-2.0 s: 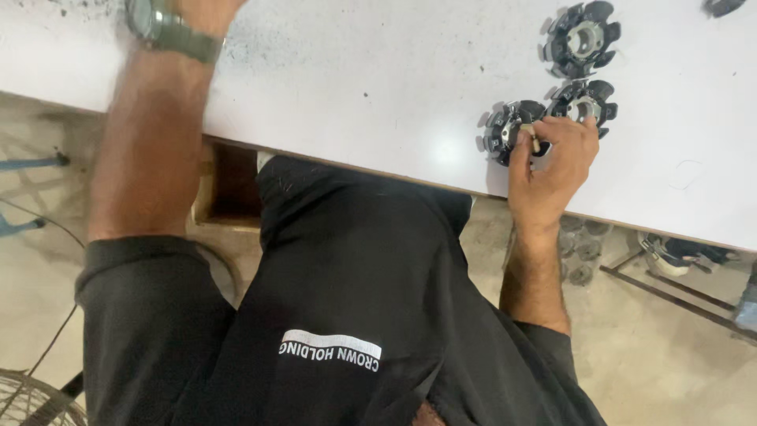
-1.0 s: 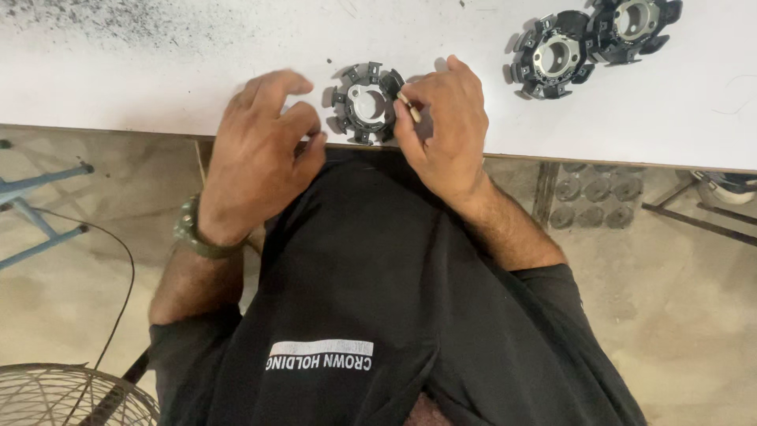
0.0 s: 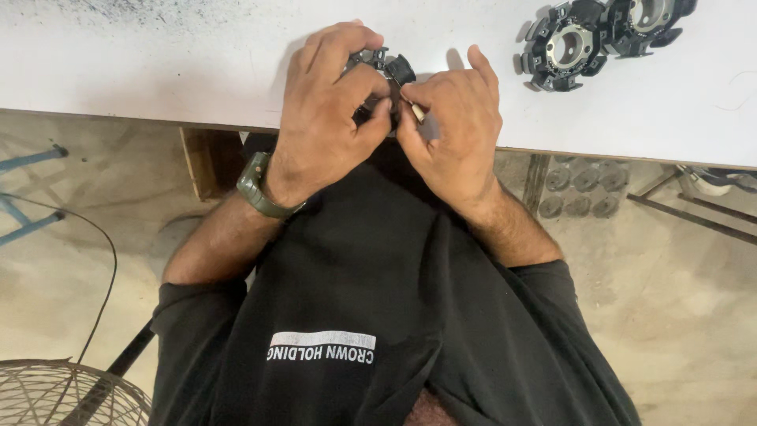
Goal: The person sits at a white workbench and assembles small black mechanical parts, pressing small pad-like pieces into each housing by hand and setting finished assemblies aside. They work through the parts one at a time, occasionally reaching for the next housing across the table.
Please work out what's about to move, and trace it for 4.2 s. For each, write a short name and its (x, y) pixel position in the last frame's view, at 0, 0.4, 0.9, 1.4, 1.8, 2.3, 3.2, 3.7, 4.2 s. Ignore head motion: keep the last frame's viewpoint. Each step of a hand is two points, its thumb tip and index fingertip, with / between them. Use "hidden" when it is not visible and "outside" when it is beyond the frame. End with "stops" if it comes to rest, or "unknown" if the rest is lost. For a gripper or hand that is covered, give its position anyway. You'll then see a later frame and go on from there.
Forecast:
small blade with taped handle: (414, 108) (415, 104) (413, 106) (422, 97) (424, 94) (423, 97) (413, 116) (451, 104) (556, 58)
black stator ring with metal hub: (378, 85) (382, 85) (383, 82) (381, 88) (380, 93) (387, 99) (391, 103) (424, 98) (534, 60)
left hand: (379, 101)/(375, 96) (368, 85)/(365, 84) (369, 85)/(364, 84) (373, 78)/(365, 59) (365, 66)/(366, 62) (377, 91)/(380, 78) (355, 90)/(358, 84) (332, 36)/(308, 9) (289, 32)/outside
right hand: (405, 103)/(410, 94) (408, 102)/(415, 92) (407, 98)/(408, 91) (414, 91)/(421, 85) (413, 91)/(425, 83) (412, 92)/(420, 86) (403, 112)/(413, 107) (441, 94)/(447, 90) (552, 58)/(568, 50)

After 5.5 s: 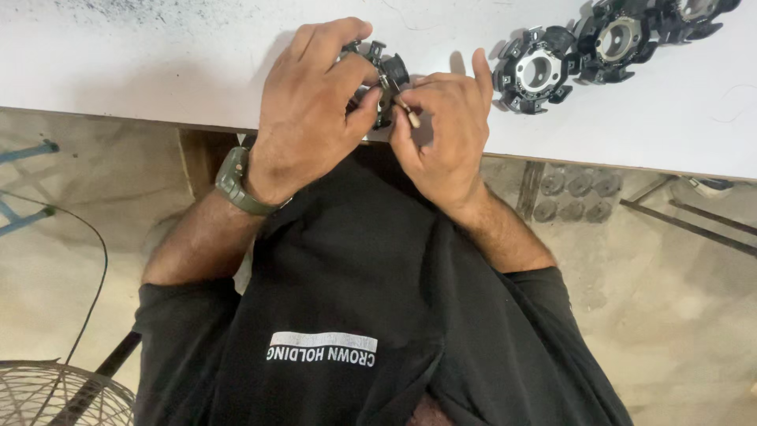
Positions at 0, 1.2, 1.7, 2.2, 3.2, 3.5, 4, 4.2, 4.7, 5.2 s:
small blade with taped handle: (408, 112) (413, 107) (426, 98) (420, 97) (408, 110) (402, 112) (461, 64) (485, 81) (500, 36) (408, 108)
black stator ring with metal hub: (375, 83) (373, 76) (369, 88) (374, 92) (384, 93) (383, 94) (431, 67) (491, 1) stops
left hand: (368, 96)/(361, 83) (368, 86)/(362, 85) (360, 86)/(344, 67) (355, 80)/(361, 59) (360, 88)/(356, 79) (354, 93)/(353, 85) unknown
right hand: (400, 107)/(409, 97) (405, 98)/(407, 92) (419, 93)/(427, 83) (409, 89)/(414, 78) (397, 103)/(403, 96) (395, 106)/(400, 101) (455, 67)/(464, 58) (478, 81)/(491, 73) (498, 48)/(512, 36) (404, 109)/(418, 98)

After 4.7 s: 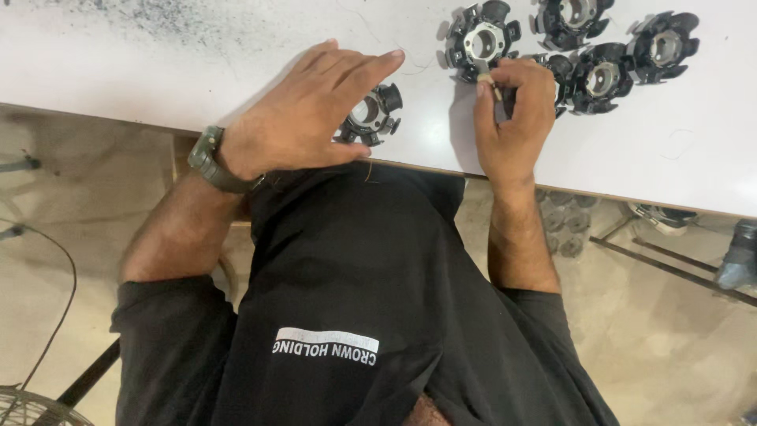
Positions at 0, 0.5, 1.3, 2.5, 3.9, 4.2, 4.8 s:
small blade with taped handle: (487, 79) (409, 133) (400, 134) (413, 125) (384, 127) (446, 142) (445, 134)
black stator ring with metal hub: (600, 78) (600, 78) (600, 78) (600, 78) (600, 78) (600, 78) (626, 80)
black stator ring with metal hub: (549, 83) (549, 83) (549, 83) (549, 83) (549, 83) (549, 83) (567, 107)
black stator ring with metal hub: (367, 112) (372, 106) (376, 115) (374, 121) (380, 131) (388, 128) (495, 37)
left hand: (359, 155)/(380, 54) (371, 124)/(355, 110) (370, 119)/(364, 116) (370, 108)/(364, 95) (358, 128)/(355, 118) (375, 127)/(352, 78) (486, 85)/outside
right hand: (486, 89)/(498, 80) (405, 134)/(418, 124) (393, 129)/(400, 120) (405, 120)/(415, 113) (386, 131)/(388, 131) (436, 138)/(445, 134) (503, 136)/(533, 118)

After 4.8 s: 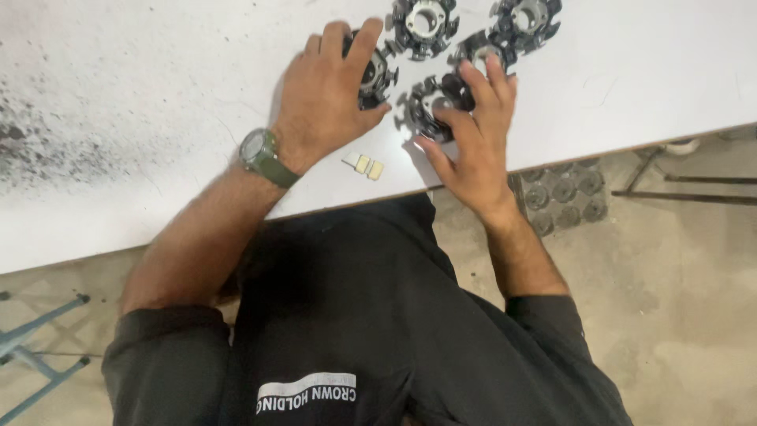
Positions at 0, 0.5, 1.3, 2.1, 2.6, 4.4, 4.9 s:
small blade with taped handle: (363, 164) (363, 164) (363, 164) (459, 89) (231, 37) (385, 125) (397, 127)
black stator ring with metal hub: (483, 63) (534, 5) hidden hidden hidden hidden hidden
black stator ring with metal hub: (434, 109) (486, 60) hidden hidden hidden hidden hidden
black stator ring with metal hub: (364, 70) (440, 1) outside hidden hidden hidden hidden
left hand: (384, 109)/(374, 21) (448, 45)/outside (593, 63)/outside (158, 80)/(135, 67) (296, 177)/(276, 112) unknown
right hand: (423, 144)/(440, 119) (454, 98)/(482, 80) outside (462, 94)/(467, 80) (223, 30)/outside (388, 132)/(383, 128) (397, 131)/(395, 128)

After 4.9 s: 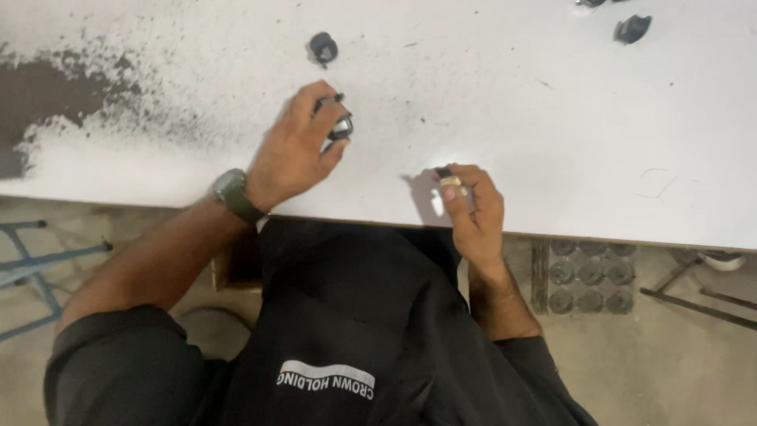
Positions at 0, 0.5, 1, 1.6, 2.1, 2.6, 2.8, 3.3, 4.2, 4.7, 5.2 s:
small blade with taped handle: (450, 182) (432, 183) (381, 186) (368, 178) (373, 176) (380, 233) (385, 233) (385, 233) (382, 240) (380, 242) (385, 235)
small black coil bobbin: (337, 124) (312, 176) (359, 204) (363, 209) (368, 206) (367, 208) (371, 207) (369, 204) stops
left hand: (349, 137)/(349, 104) (330, 196)/(292, 145) (361, 219)/(355, 188) (362, 223)/(366, 200) (321, 259)/(315, 236) (358, 223)/(352, 207) (360, 219)/(357, 209) stops
right hand: (448, 185)/(447, 182) (432, 191)/(447, 180) (372, 227)/(373, 194) (374, 218)/(366, 192) (383, 216)/(371, 192) (381, 235)/(389, 224) (381, 230)/(385, 223) (383, 228)/(386, 224) (377, 232)/(381, 229) (379, 234)/(385, 237) (385, 226)/(383, 227)

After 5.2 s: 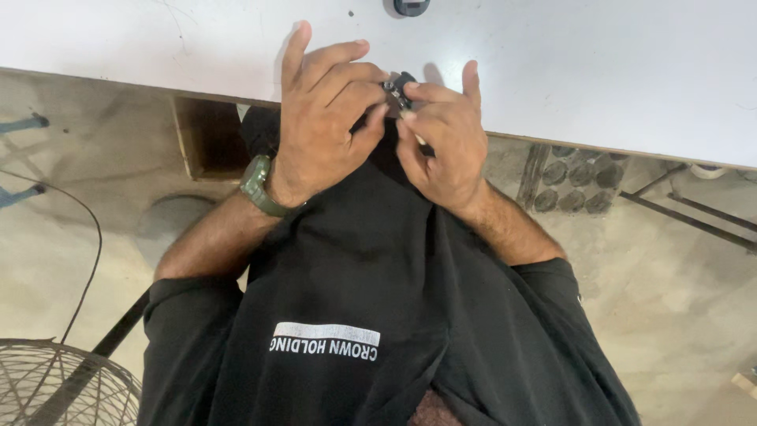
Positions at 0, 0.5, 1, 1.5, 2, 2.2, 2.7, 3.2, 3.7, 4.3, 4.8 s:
small blade with taped handle: (415, 130) (427, 71) (419, 75) (419, 137) (439, 123) (507, 75) (409, 50) (431, 68) (419, 122) (413, 128) (413, 132)
small black coil bobbin: (400, 91) (405, 91) (401, 101) (406, 93) (426, 82) (514, 12) (514, 12) hidden hidden hidden hidden
small black coil bobbin: (410, 5) (410, 5) (410, 5) (410, 5) (410, 5) outside (386, 99) (404, 85) (400, 80) stops
left hand: (378, 101)/(379, 96) (362, 98)/(372, 96) (369, 105)/(364, 104) (383, 110)/(372, 104) (399, 88)/(386, 73) (438, 13)/outside (357, 96)/(392, 80) (369, 100)/(376, 95) (379, 102)/(379, 96) (375, 100)/(379, 95) (371, 96)/(377, 93)
right hand: (410, 117)/(412, 119) (392, 110)/(410, 77) (398, 123)/(404, 89) (409, 132)/(419, 125) (435, 106)/(440, 100) (492, 86)/(496, 75) (397, 109)/(404, 74) (400, 111)/(421, 88) (410, 116)/(414, 109) (405, 114)/(408, 112) (408, 107)/(406, 114)

